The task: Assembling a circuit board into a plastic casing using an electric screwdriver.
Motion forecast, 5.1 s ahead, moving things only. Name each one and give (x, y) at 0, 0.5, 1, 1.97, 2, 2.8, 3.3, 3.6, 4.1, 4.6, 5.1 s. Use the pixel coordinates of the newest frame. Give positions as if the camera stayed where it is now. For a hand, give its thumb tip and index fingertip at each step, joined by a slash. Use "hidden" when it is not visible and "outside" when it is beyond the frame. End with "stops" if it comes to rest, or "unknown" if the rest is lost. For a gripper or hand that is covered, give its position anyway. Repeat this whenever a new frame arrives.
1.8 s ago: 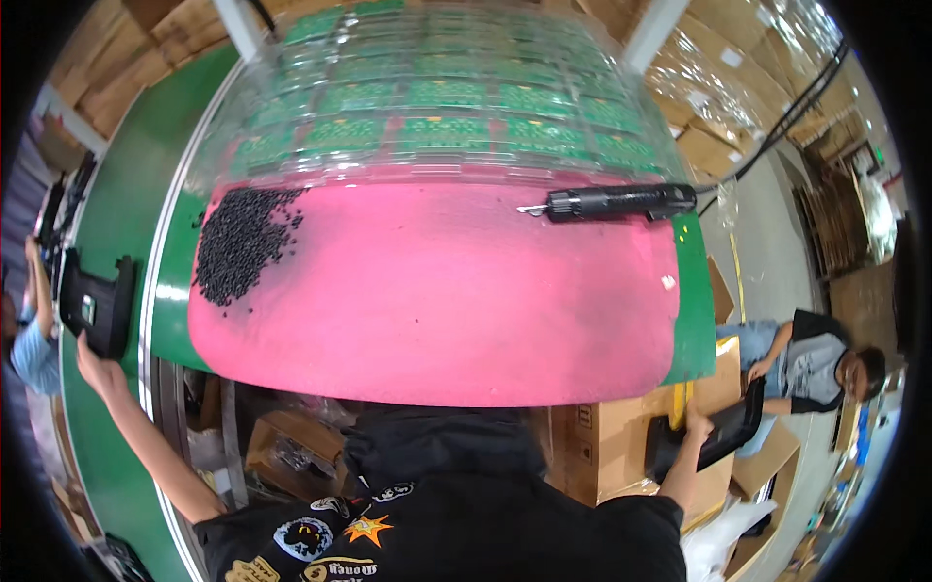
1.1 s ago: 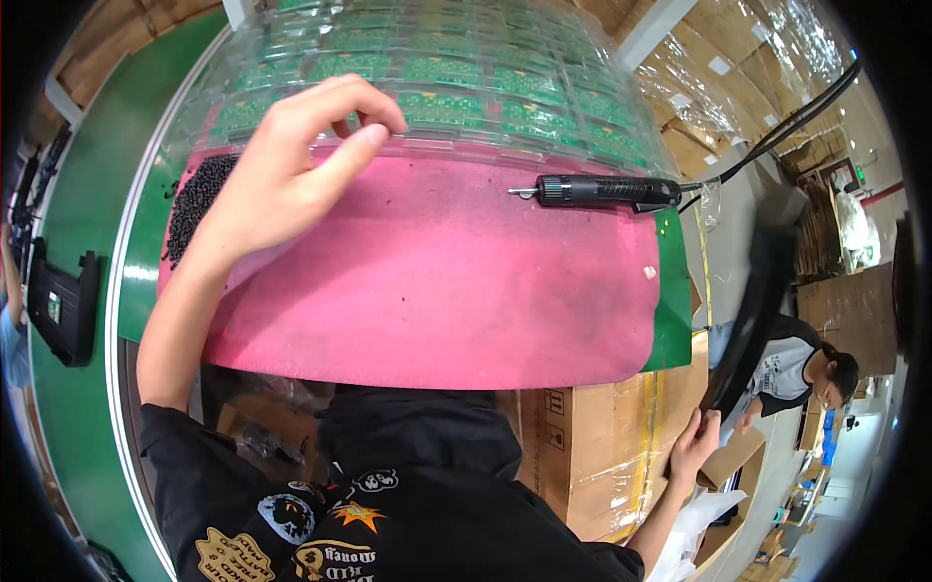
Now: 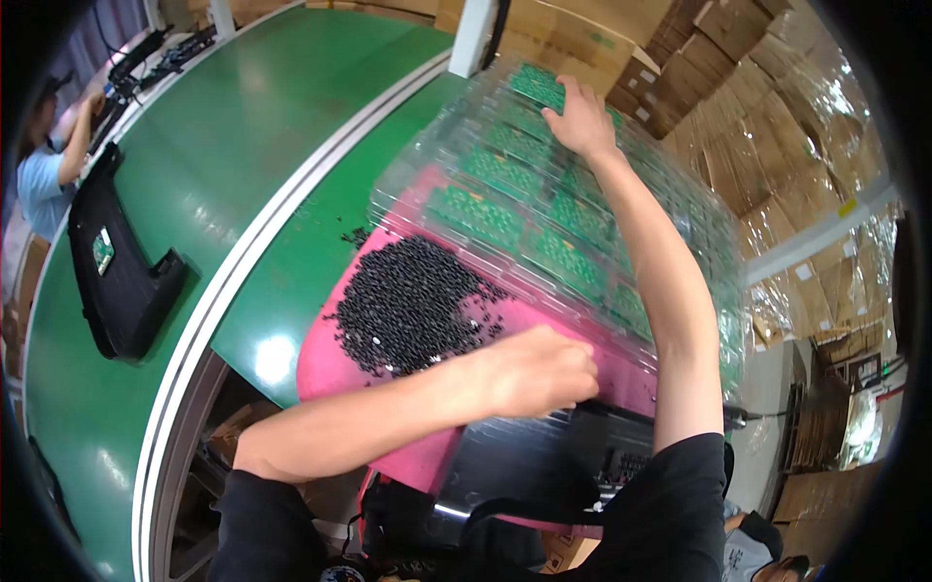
black plastic casing: (546, 463) (547, 464) (587, 469) stops
green circuit board: (580, 105) (574, 61) (715, 379) (615, 465) stops
black electric screwdriver: (732, 418) (732, 418) (732, 418) (732, 418) (732, 418) (732, 418) (726, 402) (755, 433) (771, 494) (741, 487) (734, 492)
left hand: (564, 401)/(567, 388) (570, 400)/(568, 387) (618, 415)/(661, 335) (565, 470)/(598, 433) (563, 469)/(596, 432) (486, 329)/(508, 305) (461, 313)/(477, 304) (480, 312)/(489, 300) (643, 447)/(652, 435) (647, 447)/(667, 438) (634, 452)/(654, 441)
right hand: (551, 110)/(562, 80) (567, 69)/(605, 40) (726, 404)/(764, 324) (624, 489)/(649, 455) (624, 489)/(649, 455) (741, 452)/(743, 442) (756, 383)/(776, 376) (773, 381)/(766, 357) (803, 457)/(799, 422) (784, 513)/(790, 466) (776, 527)/(787, 475)

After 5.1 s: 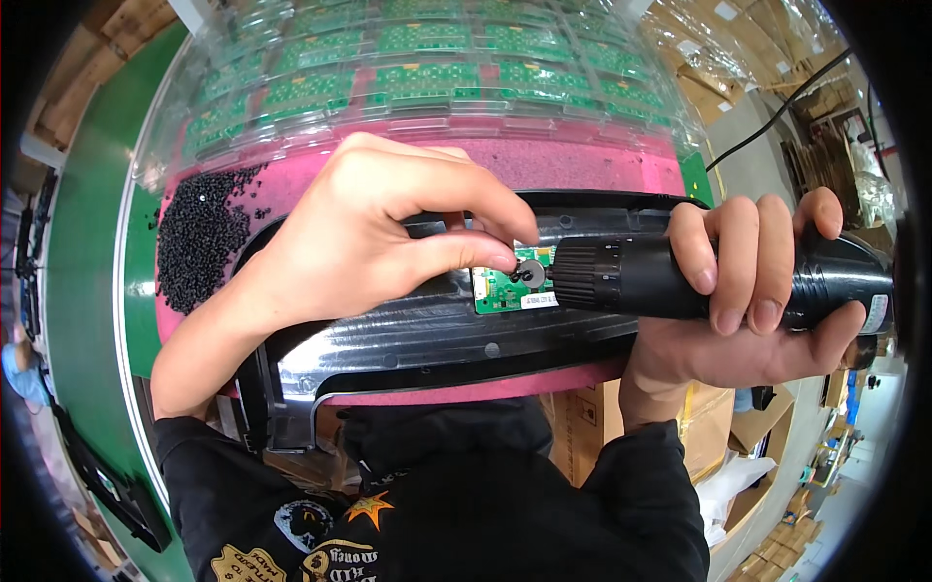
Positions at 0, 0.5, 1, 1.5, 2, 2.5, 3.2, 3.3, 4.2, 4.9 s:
black electric screwdriver: (714, 278) (711, 304) (742, 297) (779, 274) (726, 229) (692, 221) (691, 328) (684, 323) (574, 259) (568, 207)
left hand: (495, 260)/(517, 228) (495, 273)/(518, 240) (497, 280)/(516, 248) (481, 237)/(483, 228) (467, 310)/(467, 294) (450, 314)/(447, 302) (494, 280)/(505, 252) (489, 271)/(500, 243) (476, 223)/(459, 210) (466, 227)/(464, 208)
right hand: (856, 338)/(834, 209) (851, 373)/(837, 257) (846, 358)/(841, 223) (853, 286)/(809, 180) (797, 219)/(730, 163) (764, 207)/(698, 158) (862, 464)/(874, 309) (848, 490)/(868, 326) (796, 314)/(645, 141) (627, 154)/(548, 117)

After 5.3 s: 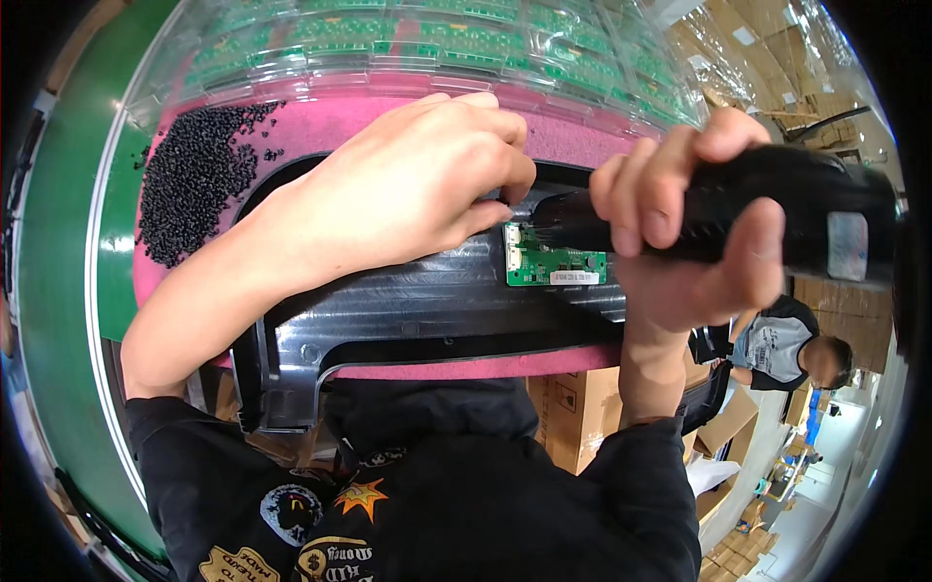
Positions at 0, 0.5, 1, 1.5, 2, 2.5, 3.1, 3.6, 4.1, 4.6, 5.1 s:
black electric screwdriver: (706, 212) (717, 270) (718, 281) (715, 309) (714, 314) (708, 319) (725, 279) (705, 280) (707, 265) (718, 313) (737, 311)
left hand: (494, 205)/(506, 182) (517, 225)/(522, 203) (508, 258)/(512, 225) (515, 268)/(523, 222) (500, 274)/(509, 222) (511, 280)/(523, 233) (518, 209)/(524, 193) (527, 176)/(511, 165) (500, 209)/(510, 184) (499, 241)/(509, 218) (521, 263)/(546, 207)
right hand: (800, 223)/(702, 119) (855, 383)/(838, 236) (841, 387)/(833, 261) (808, 445)/(829, 314) (806, 464)/(825, 320) (799, 472)/(837, 340) (839, 357)/(799, 213) (789, 325)/(699, 193) (709, 332)/(638, 181) (802, 455)/(823, 310) (815, 453)/(841, 302)

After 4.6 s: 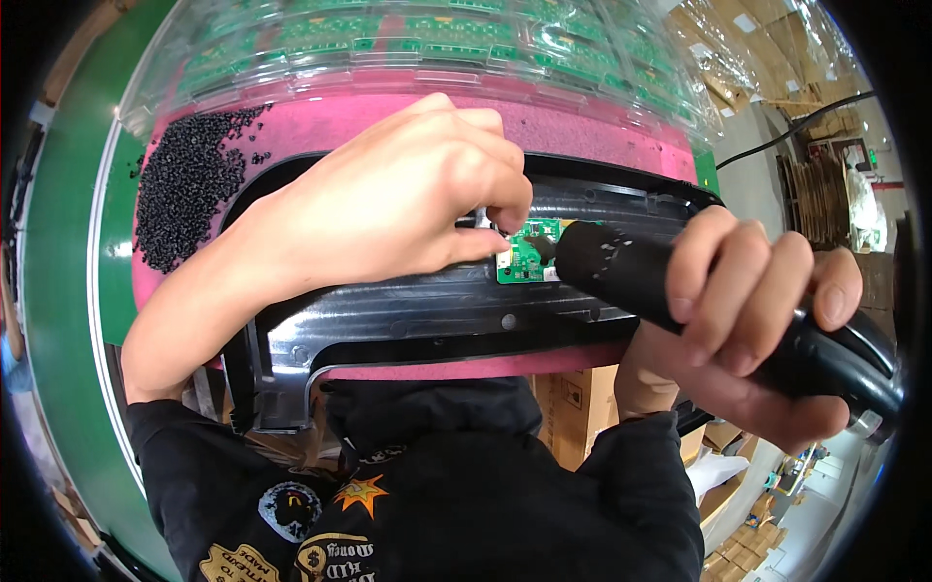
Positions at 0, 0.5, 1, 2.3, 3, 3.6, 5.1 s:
black plastic casing: (475, 274) (475, 274) (475, 274) (457, 252) hidden (47, 287) (52, 418)
black plastic casing: hidden hidden hidden hidden (667, 416) (688, 400) (542, 272)
green circuit board: (545, 250) (545, 250) (545, 250) (545, 250) hidden hidden (50, 426)
black electric screwdriver: (721, 310) (753, 305) (764, 274) (707, 154) stops
left hand: (488, 237)/(497, 212) (510, 259)/(534, 200) (510, 149)/(487, 104) (312, 179)/(316, 149) unknown
right hand: (807, 469)/(835, 310) (821, 468)/(855, 301) (835, 296)/(779, 210) (771, 203)/(752, 167) (733, 354)/(741, 365) (671, 378)/(674, 392) (682, 344)/(688, 335)

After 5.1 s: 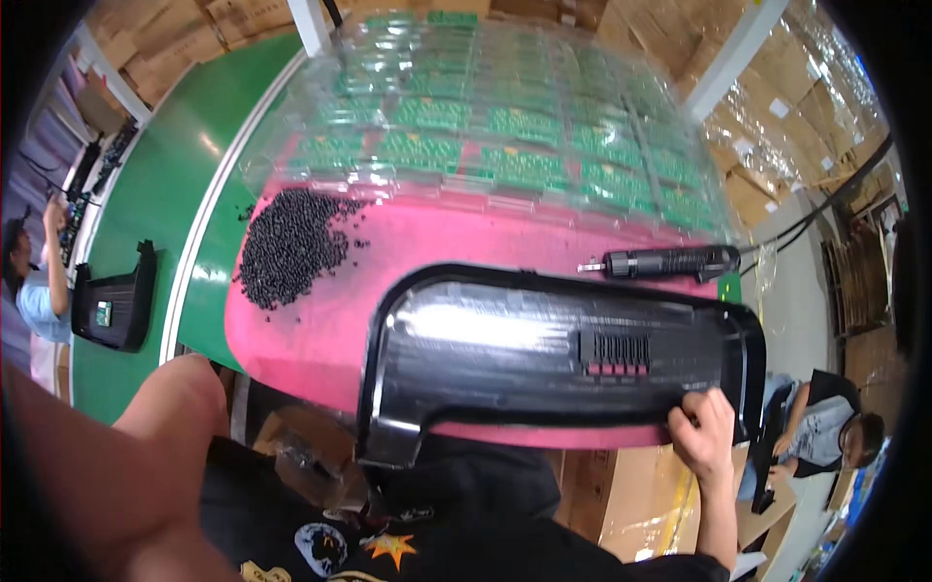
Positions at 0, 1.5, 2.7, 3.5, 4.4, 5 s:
black plastic casing: (561, 356) (496, 385) (501, 342) stops
green circuit board: hidden (463, 31) (611, 322) (552, 333) (551, 335) (538, 323)
left hand: (181, 177)/(56, 124) (458, 287)/(457, 277) (554, 312)/(600, 275) (501, 353)/(529, 302) (502, 357)/(527, 304) (455, 203)/(450, 189)
right hand: (674, 428)/(677, 418) (463, 38)/(464, 11) (647, 359)/(692, 292) (582, 367)/(598, 316) (587, 371)/(598, 315) (687, 313)/(698, 286)

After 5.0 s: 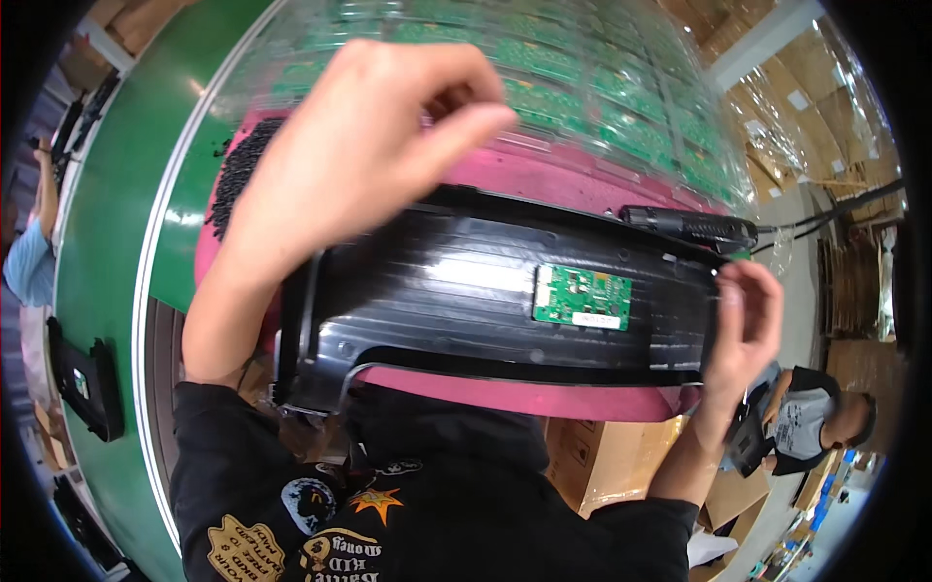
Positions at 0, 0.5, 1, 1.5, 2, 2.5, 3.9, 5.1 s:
black electric screwdriver: (689, 227) (700, 220) (702, 158) (739, 207) (692, 216) (712, 255) (748, 250) (729, 285)
left hand: (494, 127)/(484, 109) (338, 171)/(347, 135) (335, 149)/(352, 131) (328, 137)/(340, 115) (492, 220)/(510, 202) (498, 221)/(511, 209) (545, 248)/(525, 233) (550, 282)/(548, 262)
right hand: (727, 288)/(741, 262) (745, 214)/(751, 196) (726, 129)/(701, 100) (824, 190)/(796, 131) (783, 193)/(749, 145) (846, 278)/(813, 224) (795, 211)/(748, 177) (848, 318)/(820, 260)

